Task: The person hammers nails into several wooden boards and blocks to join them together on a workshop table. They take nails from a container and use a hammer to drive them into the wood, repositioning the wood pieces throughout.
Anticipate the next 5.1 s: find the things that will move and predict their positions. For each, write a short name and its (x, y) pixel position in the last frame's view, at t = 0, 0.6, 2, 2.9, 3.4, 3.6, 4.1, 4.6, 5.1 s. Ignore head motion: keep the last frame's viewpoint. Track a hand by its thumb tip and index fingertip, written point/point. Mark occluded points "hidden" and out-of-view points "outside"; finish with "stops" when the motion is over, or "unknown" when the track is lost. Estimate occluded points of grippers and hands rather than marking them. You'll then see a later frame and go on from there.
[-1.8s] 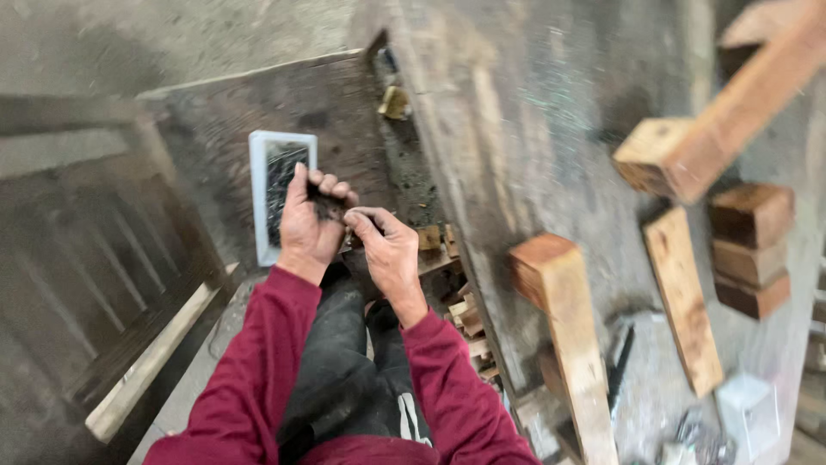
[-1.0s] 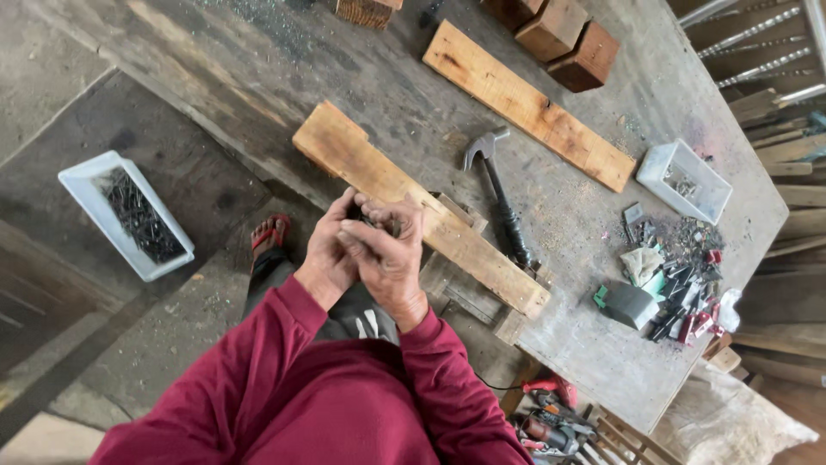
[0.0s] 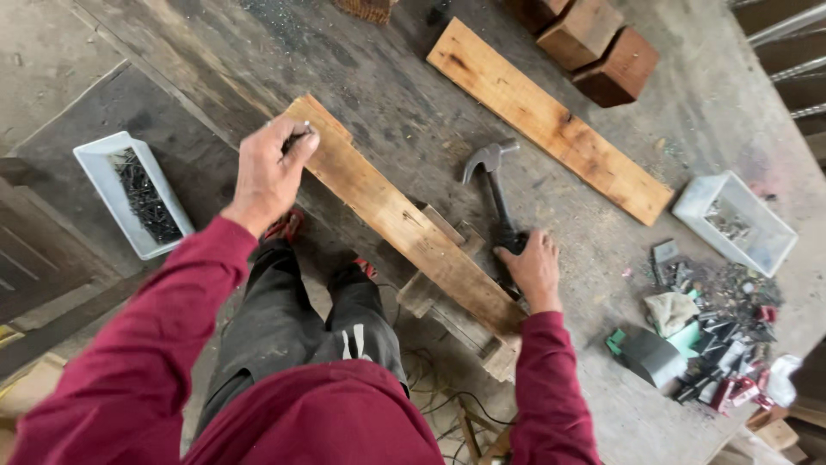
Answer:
claw hammer with black handle: (499, 204) (422, 250) (355, 236) (359, 216) (461, 204) (374, 219) (344, 213) (361, 221) (333, 216)
handful of dark nails: (297, 137) (269, 98) hidden hidden hidden hidden hidden (226, 77) (228, 85)
left hand: (318, 139)/(310, 134) (292, 111)/(289, 104) (283, 63)/(268, 79) (264, 60)/(253, 69) (254, 64)/(241, 54) (240, 54)/(233, 55) (248, 55)/(245, 65) (218, 65)/(232, 49) (239, 80)/(244, 83)
right hand: (501, 247)/(531, 233) (354, 274)/(358, 272) (299, 263)/(302, 274) (301, 242)/(313, 266) (310, 272)/(321, 243) (274, 220)/(291, 215) (298, 236)/(304, 247) (305, 247)/(301, 258) (274, 235)/(273, 249)

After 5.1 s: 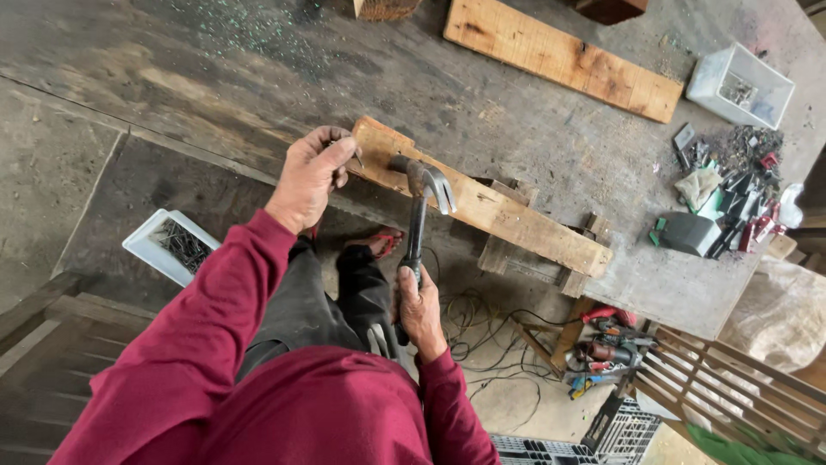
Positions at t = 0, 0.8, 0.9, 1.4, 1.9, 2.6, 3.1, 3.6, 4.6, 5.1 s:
claw hammer with black handle: (417, 226) (408, 225) (424, 228) (508, 289) (416, 214) (569, 290) (399, 224) (581, 156) (554, 183) (554, 183)
pale board with blocks attached: (478, 207) (478, 207) (478, 207) (478, 207) (478, 207) (478, 207) (478, 207) (463, 193) outside outside
reddish board with blocks attached: (386, 8) (386, 8) (386, 8) (386, 8) (386, 8) (386, 8) (386, 8) (386, 8) (386, 8) outside
left hand: (350, 142)/(350, 142) (358, 154)/(357, 147) (343, 134)/(345, 131) (302, 113)/(304, 111) (301, 115)/(302, 113) (296, 113)/(297, 110) (291, 108)/(294, 110) (392, 178)/(413, 196) outside outside
right hand: (406, 268)/(401, 279) (397, 278)/(400, 288) (403, 278)/(404, 288) (409, 291)/(405, 278) (387, 250)/(395, 250) (457, 302)/(437, 277) (389, 266)/(381, 279) (627, 204)/(651, 192) (402, 73)/(403, 82) outside

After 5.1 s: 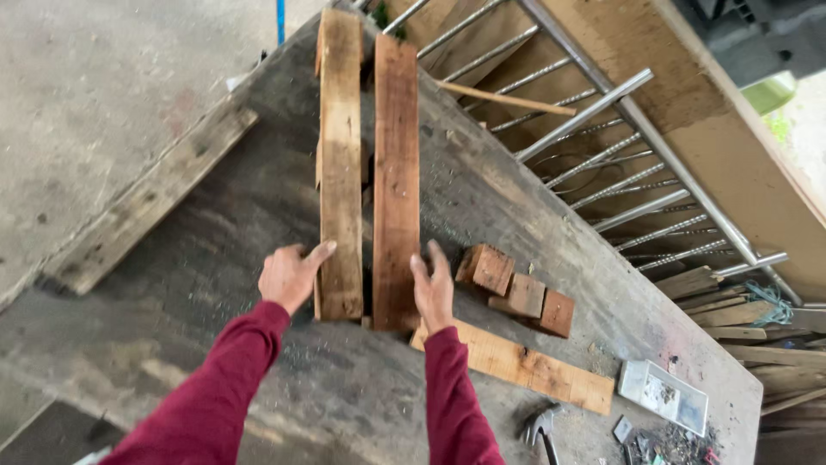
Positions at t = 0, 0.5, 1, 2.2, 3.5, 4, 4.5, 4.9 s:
pale board with blocks attached: (341, 168) (338, 93) (334, 116) hidden hidden hidden hidden hidden
reddish board with blocks attached: (396, 181) (387, 118) (440, 292) stops
tan wooden block: (520, 296) (520, 296) (520, 296) (531, 308) outside outside outside outside
smooth dark red block: (555, 313) (555, 313) (555, 313) (561, 325) outside outside outside outside
left hand: (330, 243)/(303, 263) (308, 154)/(295, 165) (282, 161)/(277, 166) (550, 314)/(555, 291) outside outside outside outside
right hand: (410, 254)/(427, 239) (390, 205)/(396, 197) (376, 263)/(395, 240) (588, 360)/(609, 321) outside outside outside outside

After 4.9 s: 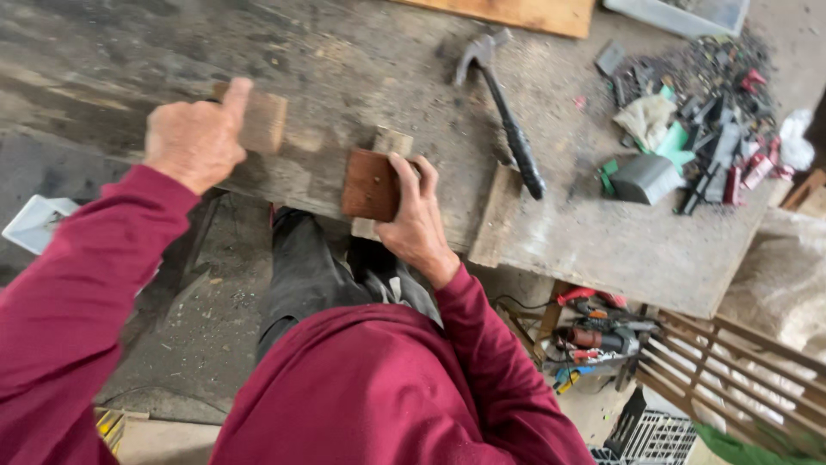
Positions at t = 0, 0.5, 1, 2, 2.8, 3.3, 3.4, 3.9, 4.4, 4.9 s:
rough reddish-brown block: hidden hidden hidden hidden outside (286, 154) (299, 153) (295, 147) (249, 126) (186, 114)
tan wooden block: (256, 120) (275, 132) (272, 134) (360, 169) (342, 155) (342, 155) (342, 155) (340, 162) (333, 164) (317, 169)
smooth dark red block: (372, 185) (319, 144) (312, 149) (470, 226) (464, 216) stops
left hand: (247, 150)/(238, 81) (251, 152)/(256, 93) (252, 150)/(255, 98) (362, 194)/(337, 128) outside (250, 151)/(248, 79) (262, 158)/(263, 86) (257, 168)/(263, 93) (206, 148)/(201, 73) (150, 142)/(134, 59)
right hand: (385, 223)/(396, 159) (329, 179)/(335, 110) (324, 176)/(324, 110) (467, 260)/(507, 200) (372, 60)/(382, 34) (377, 99)/(384, 74) (350, 153)/(377, 104) (333, 190)/(362, 132) (332, 197)/(356, 140) (303, 201)/(353, 162)

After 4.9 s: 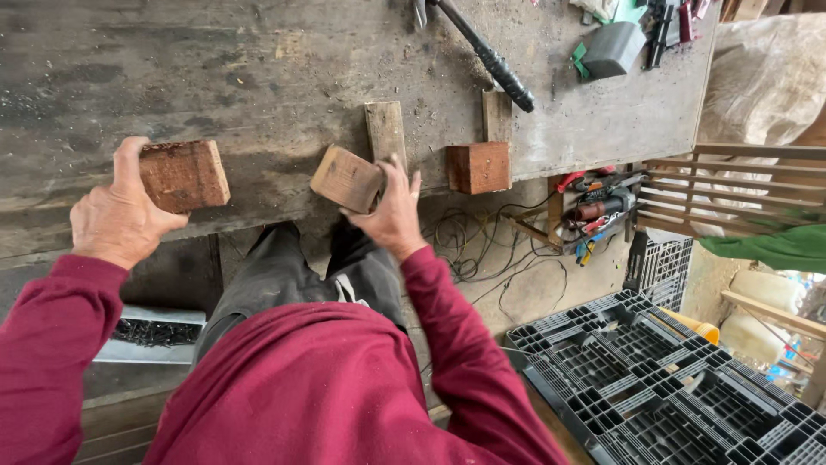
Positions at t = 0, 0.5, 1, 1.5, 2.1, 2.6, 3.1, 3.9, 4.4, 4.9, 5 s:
orange plank with dark knots: hidden hidden hidden hidden hidden hidden hidden hidden outside (375, 54) (380, 118)
rough reddish-brown block: (183, 176) (181, 187) (178, 177) (182, 175) (185, 188) (215, 162) stops
tan wooden block: (347, 180) (355, 170) (340, 172) (344, 163) (338, 155) (343, 159) (377, 145) stops
smooth dark red block: (479, 168) (479, 168) (479, 168) (479, 168) (479, 168) (479, 168) (478, 169) (469, 167) (488, 157) stops
left hand: (185, 217)/(139, 141) (182, 227)/(133, 150) (180, 223)/(135, 146) (185, 215)/(141, 137) (194, 221)/(139, 138) (334, 192)/(311, 127) (346, 209)/(322, 158) (303, 147)/(302, 129) outside (366, 106)/(336, 40) (377, 159)/(349, 100)
right hand: (347, 214)/(383, 161) (324, 196)/(387, 175) (362, 204)/(364, 143) (340, 199)/(376, 143) (304, 200)/(376, 153) (350, 190)/(365, 124) (460, 175)/(509, 127) (465, 182)/(517, 141) (475, 172)/(529, 131) (549, 154)/(550, 132) (538, 161)/(535, 133)

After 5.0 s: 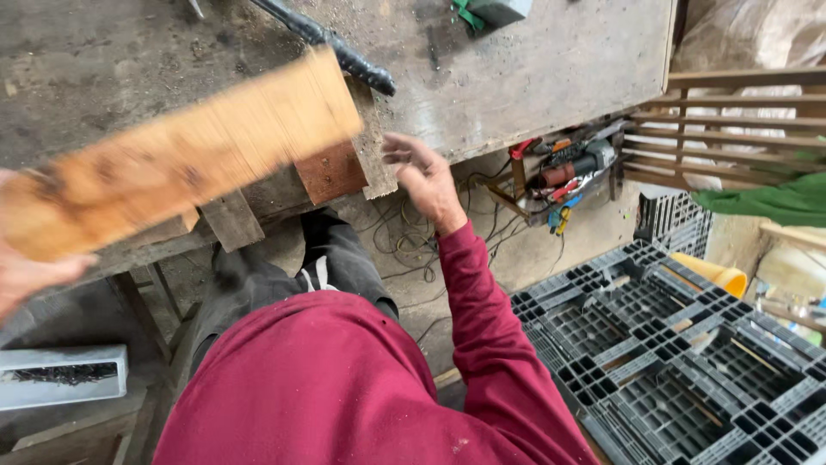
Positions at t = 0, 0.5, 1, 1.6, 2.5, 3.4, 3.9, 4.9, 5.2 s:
orange plank with dark knots: (155, 171) (144, 260) (135, 258) (97, 247) (105, 255) (116, 231) (150, 245) (1, 277) (171, 232)
left hand: (125, 242)/(72, 171) (285, 267)/(222, 178) (320, 202)/(308, 163) outside/(38, 334) outside (279, 238)/(232, 188) (318, 225)/(281, 172) outside (162, 171)/(153, 193)
right hand: (401, 170)/(391, 133) (349, 218)/(342, 150) (347, 214)/(347, 151) (375, 172)/(374, 140) (356, 197)/(359, 180) (347, 217)/(349, 150) (346, 214)/(341, 148) (200, 266)/(193, 229) (187, 354)/(188, 331)

